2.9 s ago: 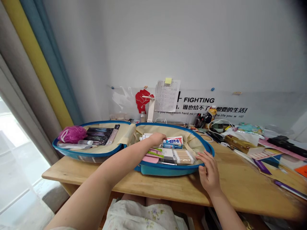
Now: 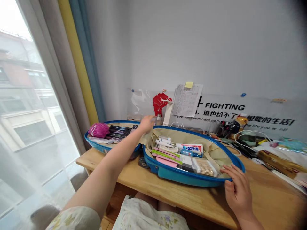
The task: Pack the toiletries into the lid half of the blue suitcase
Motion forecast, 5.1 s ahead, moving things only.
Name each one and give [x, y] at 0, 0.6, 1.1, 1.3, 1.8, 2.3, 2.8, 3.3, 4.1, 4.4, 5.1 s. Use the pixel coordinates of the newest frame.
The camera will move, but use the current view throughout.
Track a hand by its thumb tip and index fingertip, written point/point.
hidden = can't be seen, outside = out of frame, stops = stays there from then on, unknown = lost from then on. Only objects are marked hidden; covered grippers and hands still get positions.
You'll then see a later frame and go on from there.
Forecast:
pink bath pouf: [99, 130] [105, 129] [192, 128] [213, 140] [213, 152] [210, 151] stops
white soft packet: [100, 141] [100, 141] [100, 141] [100, 141] [104, 137] [107, 135] [108, 134] [166, 122] [188, 149] stops
toothbrush multipack: [118, 133] [118, 133] [118, 133] [118, 133] [118, 133] [118, 133] [118, 133] [118, 133] [118, 133] [118, 133] [131, 123]
left hand: [154, 122]/[154, 118] [107, 125]/[103, 123] [181, 130]/[183, 123] [204, 143]/[205, 134] [212, 152]/[210, 139] [128, 139]/[126, 133] [112, 131]/[109, 132] [160, 125]/[163, 122] [192, 156]/[189, 150] [159, 131]/[159, 126] unknown

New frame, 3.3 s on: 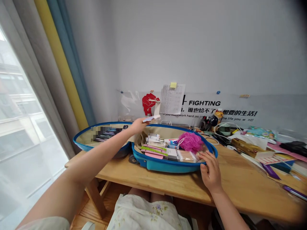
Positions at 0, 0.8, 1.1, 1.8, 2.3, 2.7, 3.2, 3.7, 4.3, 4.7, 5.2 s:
blue suitcase: [132, 146] [132, 146] [132, 146] [132, 146] [132, 146] [132, 146] [132, 146] [131, 145] [156, 148] [175, 150] [177, 150]
white soft packet: [151, 119] [172, 142] stops
toothbrush multipack: [108, 134] [108, 134] [108, 134] [119, 122] [126, 114] [153, 136] [153, 144] [152, 143] [152, 143] [152, 143] [161, 134]
left hand: [147, 123]/[151, 120] [176, 148]/[175, 144] [147, 129]/[147, 124] unknown
right hand: [201, 163]/[197, 156] [202, 164]/[197, 156] [202, 164]/[197, 156] [202, 164]/[198, 156] [202, 163]/[197, 156] [201, 163]/[197, 156] [201, 163]/[197, 156] [193, 164]/[194, 160] [211, 152]/[211, 155] [201, 148]/[202, 150] unknown

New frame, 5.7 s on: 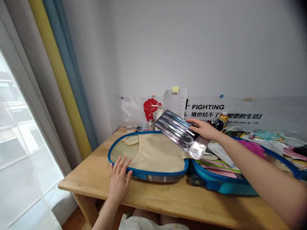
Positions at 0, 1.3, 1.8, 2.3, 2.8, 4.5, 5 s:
pink bath pouf: [250, 148] [250, 148] [250, 148] [250, 148] [250, 148] [250, 148] [245, 152]
white soft packet: [221, 153] [221, 153] [218, 150] [217, 149] [179, 135] [136, 160] [136, 160]
toothbrush multipack: [180, 132] [141, 148] stops
right hand: [190, 127]/[185, 121] [142, 150]/[141, 140] unknown

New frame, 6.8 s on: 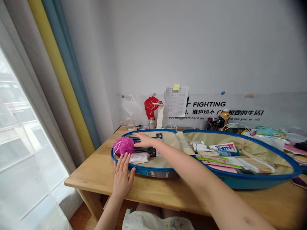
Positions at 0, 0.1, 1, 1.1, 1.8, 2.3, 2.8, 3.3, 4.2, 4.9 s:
red and blue printed toothpaste tube: [224, 148] [224, 148] hidden hidden [188, 129] [143, 151] [140, 154] [147, 153] stops
plain white tube: [201, 148] [201, 148] [201, 148] [201, 148] [201, 148] [201, 148] [201, 148] [201, 148] [197, 148] [153, 142]
right hand: [135, 145]/[133, 135] [143, 139]/[141, 130] unknown

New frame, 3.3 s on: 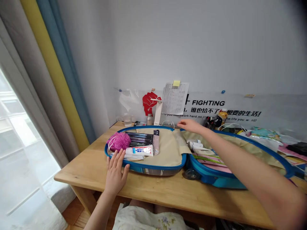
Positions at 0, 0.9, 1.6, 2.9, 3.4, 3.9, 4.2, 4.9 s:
plain white tube: [197, 147] [193, 146] [149, 138] [137, 152] stops
small white tube with dark label: [196, 144] [196, 144] [196, 144] [194, 145] [193, 140] [138, 139] [133, 145] [134, 145]
right hand: [177, 126]/[176, 128] [191, 148]/[189, 146] [147, 140]/[144, 138] [200, 145]/[195, 143] [197, 143]/[195, 140] [141, 142]/[141, 140] [136, 146]/[133, 145] [196, 140]/[192, 136]

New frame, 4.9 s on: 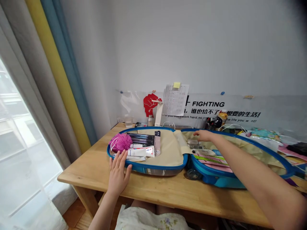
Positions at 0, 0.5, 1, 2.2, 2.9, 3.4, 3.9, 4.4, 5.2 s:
small white and gray tube: [193, 142] [193, 142] [194, 130] [137, 141] stops
beige tube: [205, 152] [205, 152] [205, 152] [205, 152] [205, 152] [205, 151] [179, 123] [139, 135] [139, 136]
right hand: [196, 140]/[192, 137] [196, 145]/[192, 142] [193, 129]/[196, 134] [143, 141]/[141, 141] [200, 141]/[204, 141] [207, 154]/[205, 151] [181, 125]/[181, 126] [142, 136]/[143, 135] [161, 121]/[159, 122]

